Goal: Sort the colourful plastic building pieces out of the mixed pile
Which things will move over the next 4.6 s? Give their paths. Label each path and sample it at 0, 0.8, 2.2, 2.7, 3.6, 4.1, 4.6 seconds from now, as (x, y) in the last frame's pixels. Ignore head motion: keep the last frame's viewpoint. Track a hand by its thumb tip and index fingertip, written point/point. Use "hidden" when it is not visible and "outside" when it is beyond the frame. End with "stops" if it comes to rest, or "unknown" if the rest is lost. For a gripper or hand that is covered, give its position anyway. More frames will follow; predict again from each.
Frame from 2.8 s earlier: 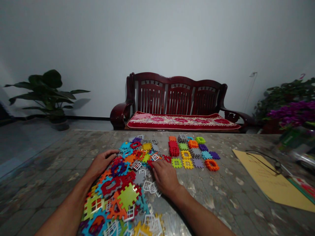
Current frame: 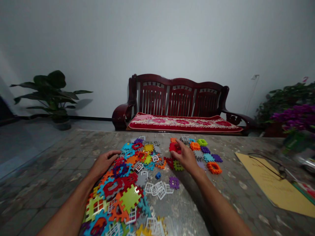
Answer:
right hand: (172, 152)/(174, 140) (175, 145)/(175, 135) (162, 163)/(158, 155) (160, 165)/(158, 155) (166, 160)/(160, 156) (168, 168)/(158, 160) (157, 165)/(153, 163)

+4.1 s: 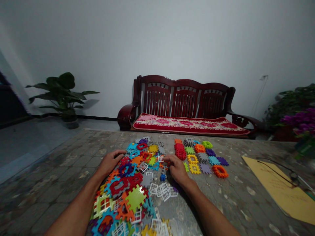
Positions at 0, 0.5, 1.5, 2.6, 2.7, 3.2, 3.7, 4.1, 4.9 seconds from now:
pile of mixed colourful building pieces: (130, 185) (130, 185) (134, 188) (138, 185) (138, 184) (138, 177) (137, 177) (135, 179) (136, 175)
left hand: (124, 155)/(126, 153) (124, 155)/(126, 153) (116, 220)/(129, 177) (146, 162)/(148, 157) (146, 156)/(147, 151) (145, 137)/(143, 134) (145, 142)/(146, 142) (127, 152)/(129, 143) (120, 204)/(129, 176)
right hand: (172, 169)/(162, 161) (162, 166)/(158, 164) outside/(134, 213) (161, 156)/(158, 156) (162, 155)/(159, 154) (165, 151)/(159, 142) (158, 151)/(154, 142) (155, 175)/(156, 153) (146, 207)/(144, 174)

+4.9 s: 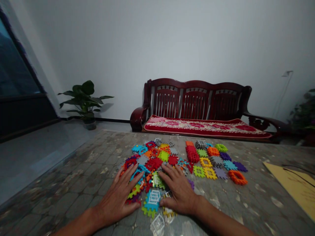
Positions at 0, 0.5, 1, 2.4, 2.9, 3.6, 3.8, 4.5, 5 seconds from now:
left hand: (136, 201)/(143, 174) outside/(170, 194) (155, 175)/(158, 158) (140, 147)/(142, 144) (141, 149)/(143, 145) (143, 151)/(145, 147) (143, 152)/(145, 147) (145, 139)/(146, 137) unknown
right hand: (160, 206)/(158, 173) (173, 170)/(171, 159) (182, 166)/(176, 156) (181, 164)/(177, 161) (188, 168)/(182, 162) (193, 180)/(185, 169) (192, 178)/(185, 170) (192, 170)/(187, 159) (185, 158)/(183, 148)

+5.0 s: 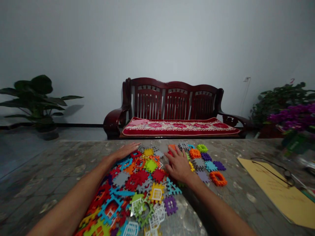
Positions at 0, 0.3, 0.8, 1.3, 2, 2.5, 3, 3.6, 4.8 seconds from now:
pile of mixed colourful building pieces: (132, 189) (134, 190) (142, 195) (144, 197) (138, 205) (138, 209) (141, 208) (144, 204) (144, 204)
orange frame building piece: (218, 178) (218, 178) (218, 178) (218, 178) (218, 178) (218, 178) (218, 178) (223, 176) (227, 174)
right hand: (167, 166)/(165, 155) (170, 164)/(167, 161) (177, 165)/(172, 160) (182, 167)/(177, 161) (172, 171)/(168, 163) (171, 177)/(167, 166) (187, 171)/(182, 160) (219, 176)/(223, 163) (226, 177)/(227, 166)

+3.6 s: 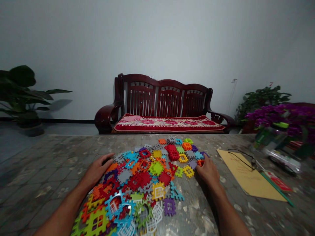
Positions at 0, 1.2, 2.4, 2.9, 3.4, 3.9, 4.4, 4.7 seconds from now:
orange frame building piece: (201, 163) (205, 162) (206, 164) stops
right hand: (199, 164)/(203, 153) (204, 165)/(207, 156) (206, 156)/(204, 150) (197, 158)/(196, 149) (201, 158)/(198, 151) (188, 157)/(185, 152) (191, 156)/(187, 151) (188, 157)/(186, 151)

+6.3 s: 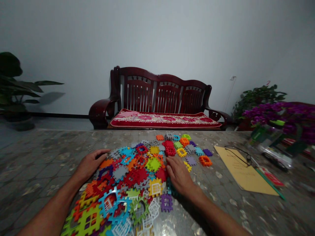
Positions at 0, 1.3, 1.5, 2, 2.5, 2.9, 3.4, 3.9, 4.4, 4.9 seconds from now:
yellow window building piece: (188, 167) (184, 167) (184, 167) (184, 167) (181, 163) hidden hidden hidden (179, 164) hidden
right hand: (169, 166)/(165, 160) (189, 168)/(182, 165) (187, 167)/(182, 166) (190, 171)/(183, 163) (182, 166)/(180, 163) (174, 171)/(171, 161) (171, 173)/(168, 167) (174, 155)/(168, 153) (163, 139)/(159, 135) (161, 140)/(157, 138)

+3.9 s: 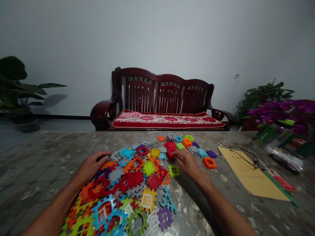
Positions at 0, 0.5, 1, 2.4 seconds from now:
right hand: (176, 157)/(170, 155) (164, 140)/(160, 136) (163, 141)/(158, 139) (171, 147)/(165, 140)

